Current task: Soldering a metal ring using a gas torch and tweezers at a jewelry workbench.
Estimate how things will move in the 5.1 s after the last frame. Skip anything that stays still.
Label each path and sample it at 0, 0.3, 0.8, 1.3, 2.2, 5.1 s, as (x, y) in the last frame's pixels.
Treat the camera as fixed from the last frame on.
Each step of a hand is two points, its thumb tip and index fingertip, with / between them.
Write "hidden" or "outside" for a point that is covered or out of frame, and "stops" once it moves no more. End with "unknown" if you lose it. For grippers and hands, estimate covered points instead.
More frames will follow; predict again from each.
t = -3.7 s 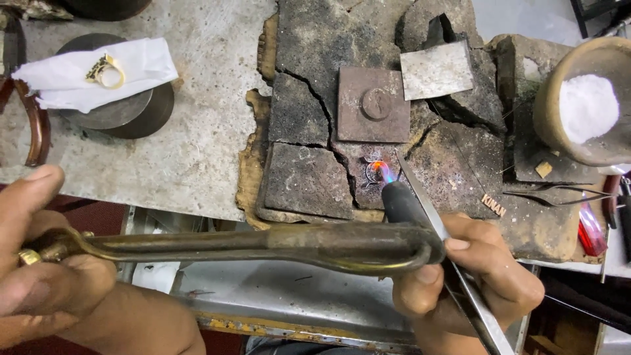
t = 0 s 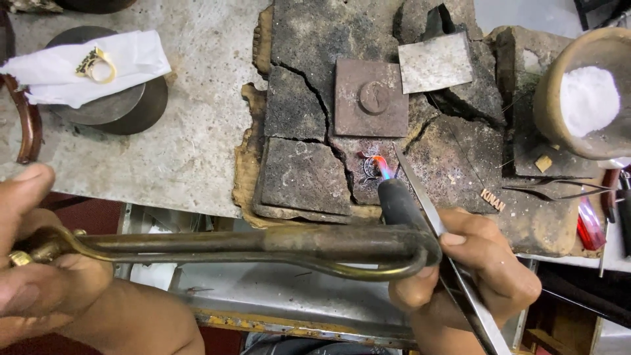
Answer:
brass gas torch: (263, 245) (264, 246) (264, 243) (262, 240) (266, 244) (251, 241)
left hand: outside/(28, 174) outside/(31, 179) outside/(31, 176) outside/(28, 176) outside/(26, 178) (3, 287)/(42, 186)
right hand: (418, 257)/(453, 241) (420, 263)/(460, 246) (420, 258)/(452, 242) (424, 253)/(460, 246) (424, 257)/(458, 245) (431, 259)/(475, 260)

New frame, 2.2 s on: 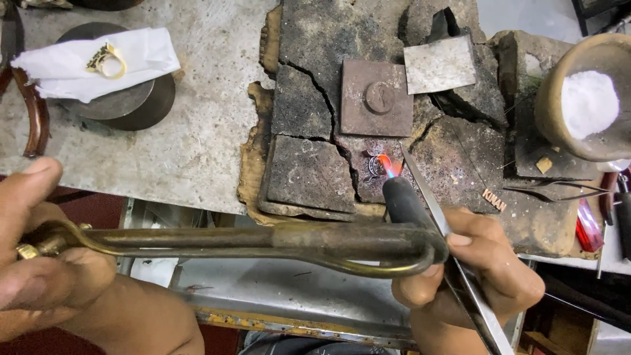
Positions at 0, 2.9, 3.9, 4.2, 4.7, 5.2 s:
brass gas torch: (271, 241) (255, 238) (274, 233) (275, 235) (282, 236) (273, 233)
left hand: outside/(38, 172) (15, 277)/(52, 180) (18, 269)/(63, 170) (20, 269)/(65, 169) (27, 274)/(65, 166) (28, 275)/(53, 161)
right hand: (428, 255)/(462, 244) (436, 256)/(478, 258) (426, 250)/(466, 248) stops

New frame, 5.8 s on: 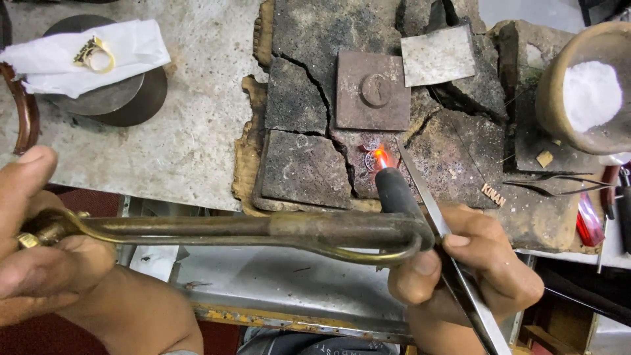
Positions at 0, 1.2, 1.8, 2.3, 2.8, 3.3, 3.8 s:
long steel tweezers: (452, 248) (452, 254) (453, 253) (452, 251) (449, 246) (463, 261) (515, 265)
right hand: (424, 249)/(471, 249) (428, 251)/(477, 256) (431, 253)/(478, 258) (433, 256)/(471, 254) (428, 249)/(462, 245) (443, 262)/(486, 269) (511, 263)/(538, 269)

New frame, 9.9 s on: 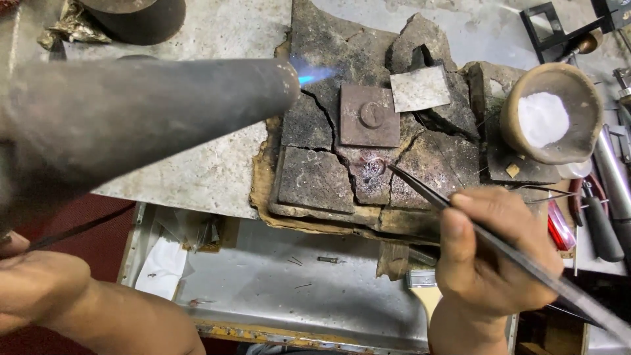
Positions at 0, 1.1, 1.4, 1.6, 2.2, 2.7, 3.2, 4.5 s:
brass gas torch: hidden hidden (223, 231) (220, 228) (210, 217) (212, 224) (178, 197) (166, 173)
long steel tweezers: (508, 251) (513, 275) (489, 271) (485, 268) (514, 276) (505, 266) (497, 271) (497, 270)
dark metal ring with curved strips: (375, 167) (375, 167) (375, 167) (375, 167) (375, 167) (375, 167) (374, 182) (435, 153)
right hand: (454, 211)/(464, 198) (488, 268)/(519, 260) (469, 261)/(498, 253) (453, 248)/(475, 238) (462, 246)/(484, 231) (473, 253)/(499, 237) (440, 250)/(453, 242) (501, 292)/(493, 261)

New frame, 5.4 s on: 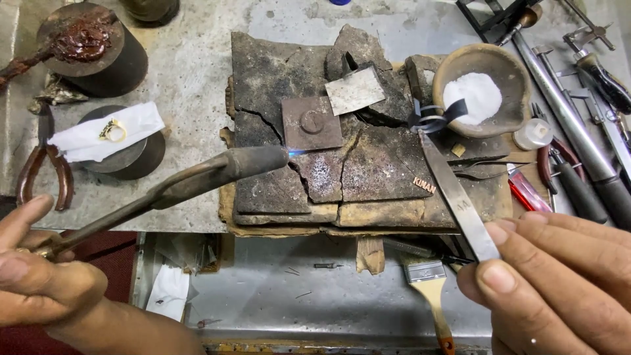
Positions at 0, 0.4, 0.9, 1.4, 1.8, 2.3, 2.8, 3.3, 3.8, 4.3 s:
brass gas torch: (163, 194) (162, 192) (162, 209) (184, 228) (201, 232) (231, 243) (235, 242) (240, 250) (219, 245) (237, 249)
long steel tweezers: (478, 237) (480, 225) (422, 264) (476, 221) (453, 244) (428, 247) (423, 254) stops
dark metal ring with curved strips: (434, 116) (433, 109) (340, 184) (323, 183) stops
left hand: outside/(41, 205) outside/(42, 202) outside/(38, 204) (9, 268)/(49, 210) (23, 270)/(60, 208) (40, 268)/(81, 204) (44, 268)/(89, 202) (54, 265)/(91, 202) (32, 274)/(71, 209) (46, 269)/(87, 203)
right hand: (488, 310)/(494, 269) (485, 268)/(501, 255) (383, 257)/(393, 242) (444, 211)/(451, 189) (428, 239)/(439, 219) (418, 256)/(432, 233) (408, 258)/(419, 233) (408, 255)/(418, 233) (410, 256)/(423, 233) (405, 253)/(420, 232)

